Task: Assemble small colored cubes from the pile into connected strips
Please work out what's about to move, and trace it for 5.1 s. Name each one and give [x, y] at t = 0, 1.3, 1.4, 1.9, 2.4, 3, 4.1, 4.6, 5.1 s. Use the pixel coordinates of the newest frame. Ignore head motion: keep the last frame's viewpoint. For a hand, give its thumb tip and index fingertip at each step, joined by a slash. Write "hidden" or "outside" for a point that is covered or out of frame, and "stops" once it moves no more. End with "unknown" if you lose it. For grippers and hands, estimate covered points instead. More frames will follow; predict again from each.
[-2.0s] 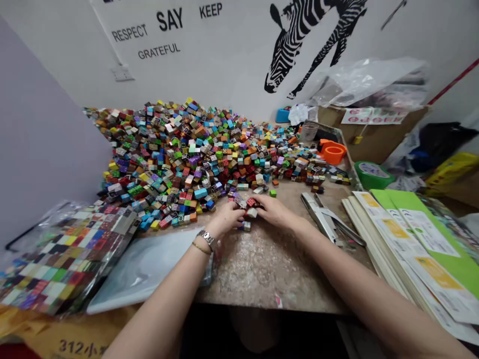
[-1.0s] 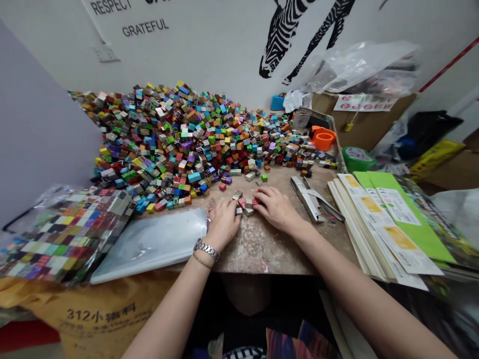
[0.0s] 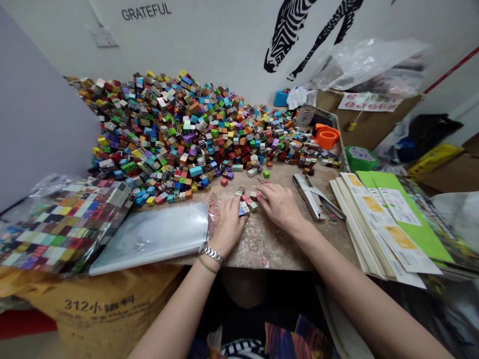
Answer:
left hand: [243, 216]/[243, 195] [250, 219]/[248, 205] [249, 219]/[246, 204] [248, 218]/[244, 201] [248, 219]/[243, 199] [248, 219]/[241, 198] [245, 218]/[239, 196] [245, 219]/[243, 202] [250, 222]/[249, 204]
right hand: [259, 196]/[255, 190] [249, 200]/[250, 198] [251, 202]/[249, 198] [254, 205]/[249, 202] [251, 204]/[249, 204] [250, 202]/[250, 199] [246, 202]/[244, 204] [247, 202]/[244, 204] [251, 200]/[245, 198]

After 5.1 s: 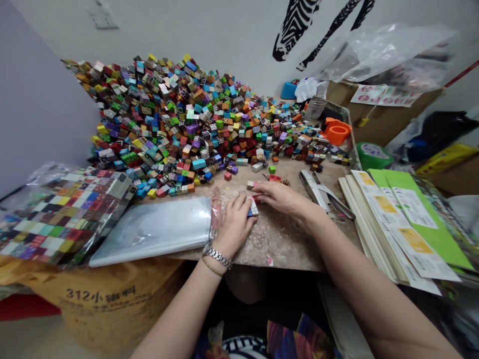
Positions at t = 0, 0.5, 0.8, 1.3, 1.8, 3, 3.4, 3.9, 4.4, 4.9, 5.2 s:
right hand: [256, 196]/[250, 193] [255, 184]/[256, 184] [256, 187]/[256, 186] [255, 191]/[253, 192] [256, 193]/[250, 192] [253, 191]/[248, 191] [255, 192]/[251, 192] [255, 189]/[251, 187] [254, 187]/[249, 185] [247, 187]/[241, 187] [247, 187]/[240, 186]

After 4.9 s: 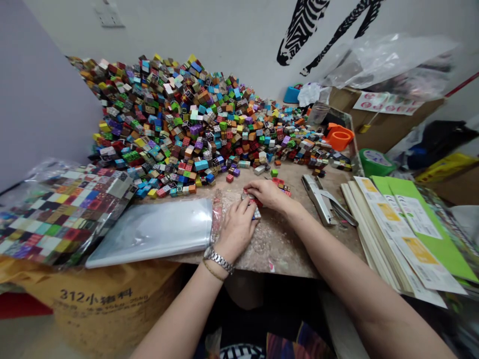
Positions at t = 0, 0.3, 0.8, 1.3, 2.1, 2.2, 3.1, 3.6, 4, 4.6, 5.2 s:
small red patterned cube: hidden hidden hidden hidden [260, 189] [257, 188] [246, 190] [244, 190] stops
right hand: [249, 190]/[243, 190] [249, 190]/[242, 189] [251, 189]/[243, 184] [264, 204]/[260, 196] [265, 191]/[262, 190] [262, 189]/[260, 188] [252, 189]/[250, 188] [250, 189]/[247, 188] [245, 189]/[241, 189] [244, 187]/[239, 183] [251, 190]/[245, 186]

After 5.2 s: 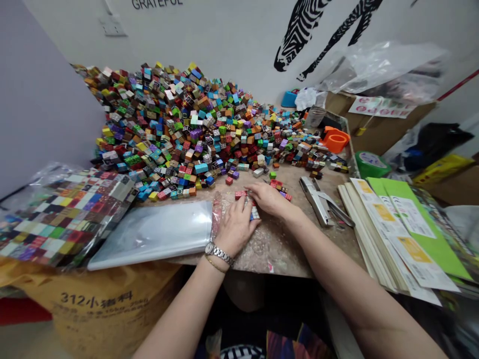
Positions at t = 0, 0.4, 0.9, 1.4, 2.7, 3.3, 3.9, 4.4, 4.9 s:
strip of joined multicolored cubes: [253, 209] [252, 210] [250, 209] [251, 212] [267, 211] [268, 214] stops
small red patterned cube: [240, 194] [240, 195] [243, 196] [250, 200] hidden hidden hidden hidden hidden
small red cube: hidden hidden hidden hidden hidden [268, 203] [269, 204] [270, 204] [279, 213]
left hand: [257, 221]/[253, 201] [257, 221]/[253, 202] [254, 224]/[250, 208] [253, 229]/[246, 213] [265, 220]/[267, 209] [267, 219]/[270, 213] stops
right hand: [249, 192]/[244, 188] [249, 195]/[245, 193] [252, 198]/[248, 196] [258, 204]/[255, 202] [277, 217]/[272, 210] [266, 202]/[264, 204] [269, 201]/[267, 202] [276, 205]/[265, 204] [282, 215]/[273, 212]

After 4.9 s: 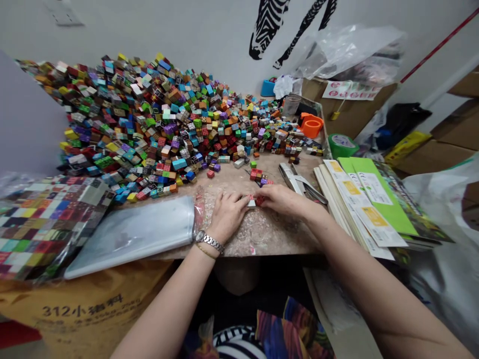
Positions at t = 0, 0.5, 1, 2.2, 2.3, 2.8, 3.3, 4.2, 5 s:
purple and brown cube piece: [266, 182] [266, 182] [266, 182] [261, 185] [259, 187] [258, 188] [255, 192] [256, 189] [264, 198]
right hand: [262, 202]/[254, 200] [260, 203]/[256, 203] [259, 206]/[253, 201] [261, 189]/[261, 184] [261, 192]/[258, 185] [263, 193]/[256, 187] [261, 195]/[256, 191] [259, 189]/[251, 188] [267, 201]/[263, 196]

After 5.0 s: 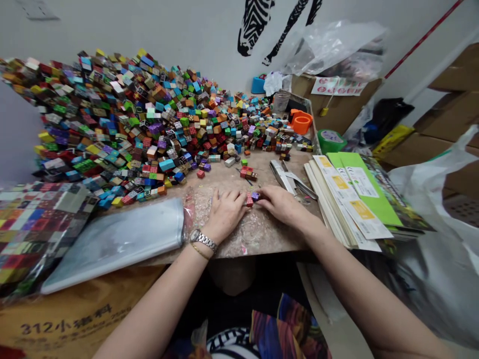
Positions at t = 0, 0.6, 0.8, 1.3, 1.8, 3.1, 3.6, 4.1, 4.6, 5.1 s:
cluster of red and brown cubes: [248, 174] [248, 174] [248, 174] [248, 174] [248, 174] [256, 188] stops
right hand: [259, 200]/[255, 195] [258, 200]/[256, 197] [258, 200]/[256, 198] [257, 202]/[253, 198] [259, 204]/[252, 193] [256, 187]/[261, 189] [263, 197]/[263, 194] [267, 198]/[263, 197] [261, 187]/[248, 181] [260, 191]/[255, 190]

